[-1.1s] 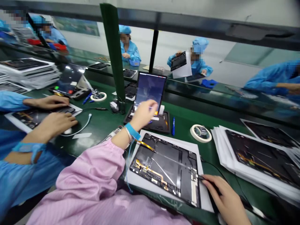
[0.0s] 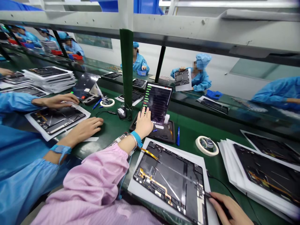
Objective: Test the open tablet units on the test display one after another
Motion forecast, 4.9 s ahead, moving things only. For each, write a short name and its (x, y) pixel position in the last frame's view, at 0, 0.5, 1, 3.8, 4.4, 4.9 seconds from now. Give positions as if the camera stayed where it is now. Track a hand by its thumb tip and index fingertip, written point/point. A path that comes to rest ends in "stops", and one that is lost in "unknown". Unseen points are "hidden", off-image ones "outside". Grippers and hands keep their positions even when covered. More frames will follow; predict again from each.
black USB test cable: (209, 196) (209, 198) (210, 200) (225, 217) (225, 217) (212, 201)
thin black audio plug cable: (209, 174) (209, 174) (209, 174) (209, 174) (211, 192) (211, 190)
left hand: (150, 121)/(151, 111) (158, 121)/(159, 111) (177, 140)/(175, 137) (189, 162)/(182, 159) stops

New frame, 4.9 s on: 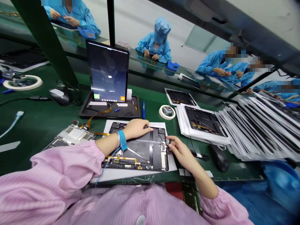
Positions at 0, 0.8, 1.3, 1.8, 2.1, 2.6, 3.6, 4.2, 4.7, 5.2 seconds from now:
open black tablet unit on white sheet: (138, 149) (138, 149) (138, 149) (138, 149) (138, 149) (138, 149) (138, 149) (138, 149) (138, 149) (131, 142)
open black tablet unit on white sheet: (180, 97) (180, 97) (180, 97) (180, 97) (180, 97) (180, 97) (180, 97) (180, 97) (152, 88) (147, 85)
blue pen: (144, 109) (144, 109) (144, 109) (144, 109) (144, 109) (144, 109) (180, 137) (180, 136) (146, 111) (146, 111)
left hand: (153, 129)/(147, 129) (154, 129)/(149, 128) (154, 129)/(149, 127) (154, 129)/(148, 128) (154, 130)/(148, 128) (119, 91)/(120, 88) (127, 142)/(123, 139) (122, 138)/(122, 141) (123, 138)/(124, 141) (126, 119)/(125, 122)

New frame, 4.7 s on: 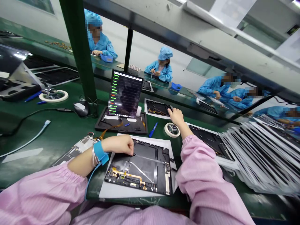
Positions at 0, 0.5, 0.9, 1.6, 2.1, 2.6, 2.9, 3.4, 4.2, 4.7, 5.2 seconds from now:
open black tablet unit on white sheet: (140, 166) (142, 158) (142, 163) (187, 107) (163, 111) stops
open black tablet unit on white sheet: (159, 108) (156, 106) (156, 106) (156, 106) (152, 103) (192, 100) (150, 163) (135, 162) (140, 167) stops
left hand: (132, 154)/(132, 156) (136, 135)/(134, 138) (134, 123)/(132, 126) (136, 125)/(136, 127) (137, 127)/(138, 129) (133, 122)/(133, 124) (128, 116)/(128, 116) (130, 143)/(130, 144) (122, 152)/(125, 154) (123, 152)/(124, 155) (130, 148)/(129, 145)
right hand: (167, 111)/(170, 111) (152, 141)/(153, 138) (150, 140)/(153, 142) (193, 101)/(194, 101) (164, 104)/(166, 105) (219, 116)/(220, 120) (184, 163)/(190, 170) (150, 156)/(150, 155) (128, 152)/(130, 153) (128, 151)/(130, 153) (130, 148)/(131, 149)

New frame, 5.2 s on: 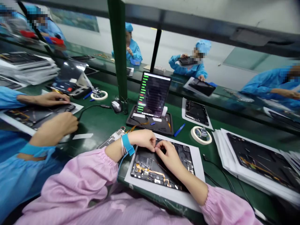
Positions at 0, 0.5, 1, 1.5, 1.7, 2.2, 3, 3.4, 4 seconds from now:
black USB test cable: hidden hidden (213, 168) (207, 184) (205, 185) (205, 183) (204, 182) (206, 186) (205, 183)
left hand: (156, 148)/(155, 144) (162, 115)/(157, 104) (181, 147)/(177, 146) (186, 153)/(181, 150) (187, 154)/(182, 152) stops
right hand: (155, 148)/(156, 149) (157, 147)/(156, 149) (208, 172)/(205, 169) (210, 184)/(207, 188) (206, 186)/(203, 184) (207, 185)/(201, 181) (205, 188)/(199, 179) (206, 185)/(202, 174) (208, 187)/(202, 181)

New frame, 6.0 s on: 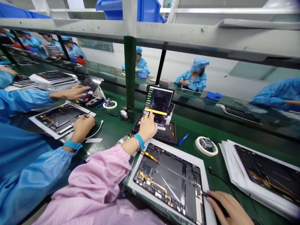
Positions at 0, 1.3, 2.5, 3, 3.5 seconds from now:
black USB test cable: (205, 194) hidden (214, 203) stops
thin black audio plug cable: (211, 170) (217, 177) (208, 186) stops
left hand: (155, 124)/(155, 115) (189, 162)/(181, 163) stops
right hand: (210, 203)/(208, 194) (214, 180)/(211, 168) outside unknown

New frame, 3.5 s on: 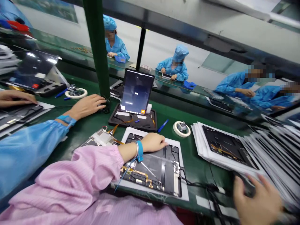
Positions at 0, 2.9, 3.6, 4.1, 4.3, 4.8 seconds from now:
blue pen: (163, 126) (163, 126) (163, 126) (191, 136) (205, 153) (195, 163)
black computer mouse: (246, 184) (237, 186) stops
left hand: (167, 143)/(161, 144) (168, 143)/(161, 144) (169, 141)/(165, 139) (122, 106)/(118, 104) (128, 106)/(119, 103) (138, 153)/(135, 149)
right hand: (230, 175)/(233, 167) (195, 170)/(192, 160) (177, 141)/(173, 137) (186, 133)/(189, 132) (196, 149)/(195, 145) (179, 156)/(181, 159)

